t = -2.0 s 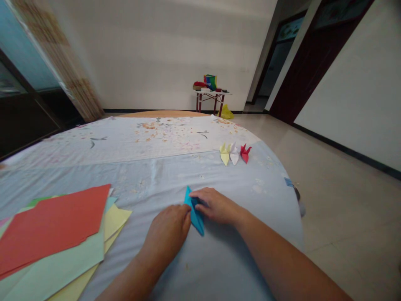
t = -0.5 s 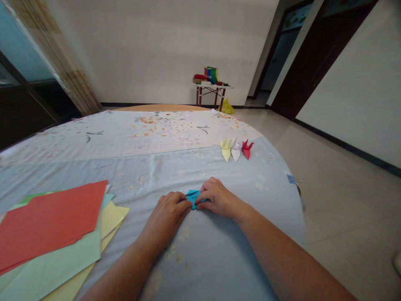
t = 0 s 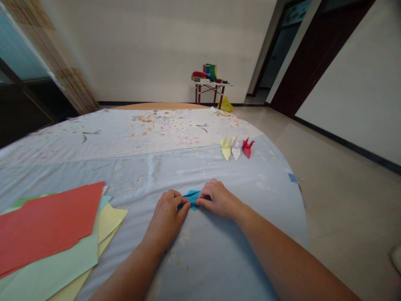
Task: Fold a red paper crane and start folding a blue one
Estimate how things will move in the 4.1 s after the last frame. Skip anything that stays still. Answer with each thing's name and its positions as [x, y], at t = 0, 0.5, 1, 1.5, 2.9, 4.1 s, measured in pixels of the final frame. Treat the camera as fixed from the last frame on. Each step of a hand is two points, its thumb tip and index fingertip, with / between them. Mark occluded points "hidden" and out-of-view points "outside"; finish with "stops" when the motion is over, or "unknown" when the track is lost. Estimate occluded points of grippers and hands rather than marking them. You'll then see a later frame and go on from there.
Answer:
left hand: [190, 203]/[190, 206] [190, 203]/[187, 206] [190, 203]/[186, 207] [186, 204]/[185, 203] [198, 209]/[188, 191] [186, 197]/[178, 183]
right hand: [195, 203]/[199, 204] [196, 202]/[200, 204] [194, 202]/[200, 204] [195, 203]/[202, 198] [212, 176]/[196, 178] [202, 189]/[195, 184]

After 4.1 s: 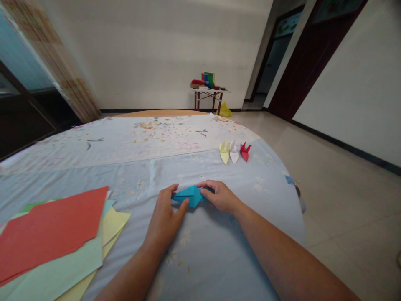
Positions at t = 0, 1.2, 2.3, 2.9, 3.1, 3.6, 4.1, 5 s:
folded blue origami paper: [190, 196] [187, 200] [194, 202] [192, 202] [192, 202] [189, 199] [185, 201] [181, 206]
left hand: [186, 200]/[179, 186] [181, 194]/[186, 197] [191, 199]/[195, 201] [191, 198]/[190, 203] [193, 200]/[190, 203] [183, 192]/[191, 194] [181, 197]/[184, 195] [185, 195]/[186, 199]
right hand: [202, 192]/[195, 187] [198, 192]/[195, 193] [200, 190]/[198, 186] [202, 190]/[198, 187] [201, 191]/[198, 189] [201, 199]/[197, 199] [200, 209]/[196, 211] [195, 216]/[190, 218]

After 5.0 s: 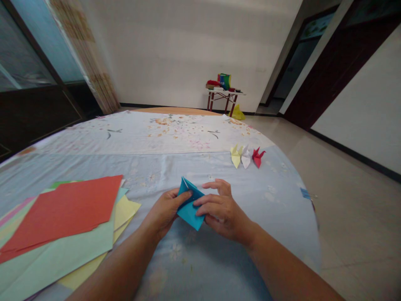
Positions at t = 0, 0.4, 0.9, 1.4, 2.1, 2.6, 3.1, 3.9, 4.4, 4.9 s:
folded blue origami paper: [190, 204] [195, 197] [203, 192] [206, 193] [198, 206] [198, 193] [197, 199] [201, 207] stops
left hand: [196, 193]/[195, 197] [194, 188]/[197, 194] [193, 188]/[200, 181] [201, 197]/[196, 187] [190, 200]/[193, 199] [185, 183]/[194, 179] [195, 192]/[198, 183] [202, 200]/[204, 185] [203, 202]/[203, 187] [206, 206]/[203, 187]
right hand: [203, 216]/[199, 217] [206, 206]/[201, 206] [211, 195]/[207, 191] [213, 189]/[214, 188] [211, 199]/[203, 184] [206, 202]/[205, 198] [204, 205]/[197, 196] [204, 201]/[203, 188] [206, 201]/[205, 195] [207, 203]/[207, 195]

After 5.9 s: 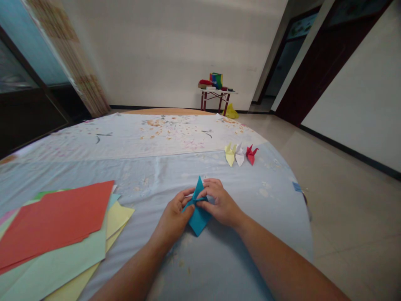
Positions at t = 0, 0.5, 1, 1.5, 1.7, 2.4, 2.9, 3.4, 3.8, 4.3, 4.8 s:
folded blue origami paper: [198, 209] [199, 210] [198, 209] [196, 206] [195, 205] [193, 203] stops
left hand: [200, 205]/[197, 191] [200, 205]/[199, 190] [197, 203]/[202, 196] [196, 201]/[194, 193] [195, 200]/[193, 197] [198, 204]/[201, 196] [196, 200]/[201, 191] [197, 201]/[200, 195] [193, 197]/[196, 199] stops
right hand: [199, 204]/[197, 201] [199, 204]/[197, 201] [199, 203]/[199, 200] [197, 205]/[198, 198] [200, 201]/[201, 199] [199, 200]/[200, 197] [200, 199]/[200, 196] [200, 199]/[200, 196] [203, 197]/[196, 196] [205, 198]/[197, 194] [201, 197]/[203, 200]

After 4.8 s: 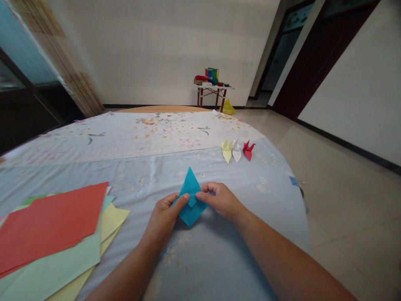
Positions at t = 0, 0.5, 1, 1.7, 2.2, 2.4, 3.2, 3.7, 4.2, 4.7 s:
folded blue origami paper: [190, 199] [188, 198] [196, 206] [189, 200] [187, 199] [187, 199] [193, 194] [189, 196] [189, 198] [193, 204]
left hand: [190, 196]/[195, 195] [185, 192]/[190, 195] [195, 199]/[197, 199] [187, 193]/[191, 195] [184, 192]/[188, 195] [185, 192]/[188, 194] [184, 191]/[195, 191] [191, 197]/[186, 188] [188, 202]/[186, 194] [197, 202]/[195, 197]
right hand: [197, 195]/[199, 198] [198, 203]/[196, 180] [197, 196]/[197, 196] [206, 205]/[199, 200] [202, 209]/[197, 204] [202, 207]/[198, 204] [205, 187]/[203, 187] [203, 191]/[201, 191] [196, 206]/[193, 198] [195, 199]/[196, 199]

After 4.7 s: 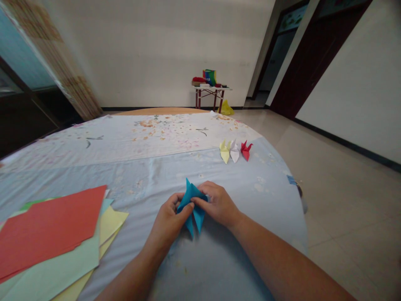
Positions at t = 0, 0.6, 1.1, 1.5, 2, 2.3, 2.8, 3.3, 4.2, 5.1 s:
folded blue origami paper: [192, 205] [190, 205] [189, 213] [189, 211] [184, 206] [185, 205] [185, 206] [186, 210] [184, 211] [184, 213]
left hand: [196, 203]/[193, 198] [188, 197]/[188, 203] [190, 196]/[187, 204] [192, 199]/[188, 196] [188, 197]/[184, 194] [189, 198]/[185, 193] [187, 196]/[188, 195] [190, 197]/[188, 198] [183, 194]/[173, 193] [186, 196]/[184, 200]
right hand: [193, 200]/[195, 200] [197, 197]/[199, 200] [193, 203]/[192, 205] [195, 201]/[197, 200] [195, 198]/[192, 198] [196, 188]/[195, 193] [192, 199]/[193, 196] [190, 201]/[193, 198] [191, 199]/[194, 200] [188, 204]/[188, 196]

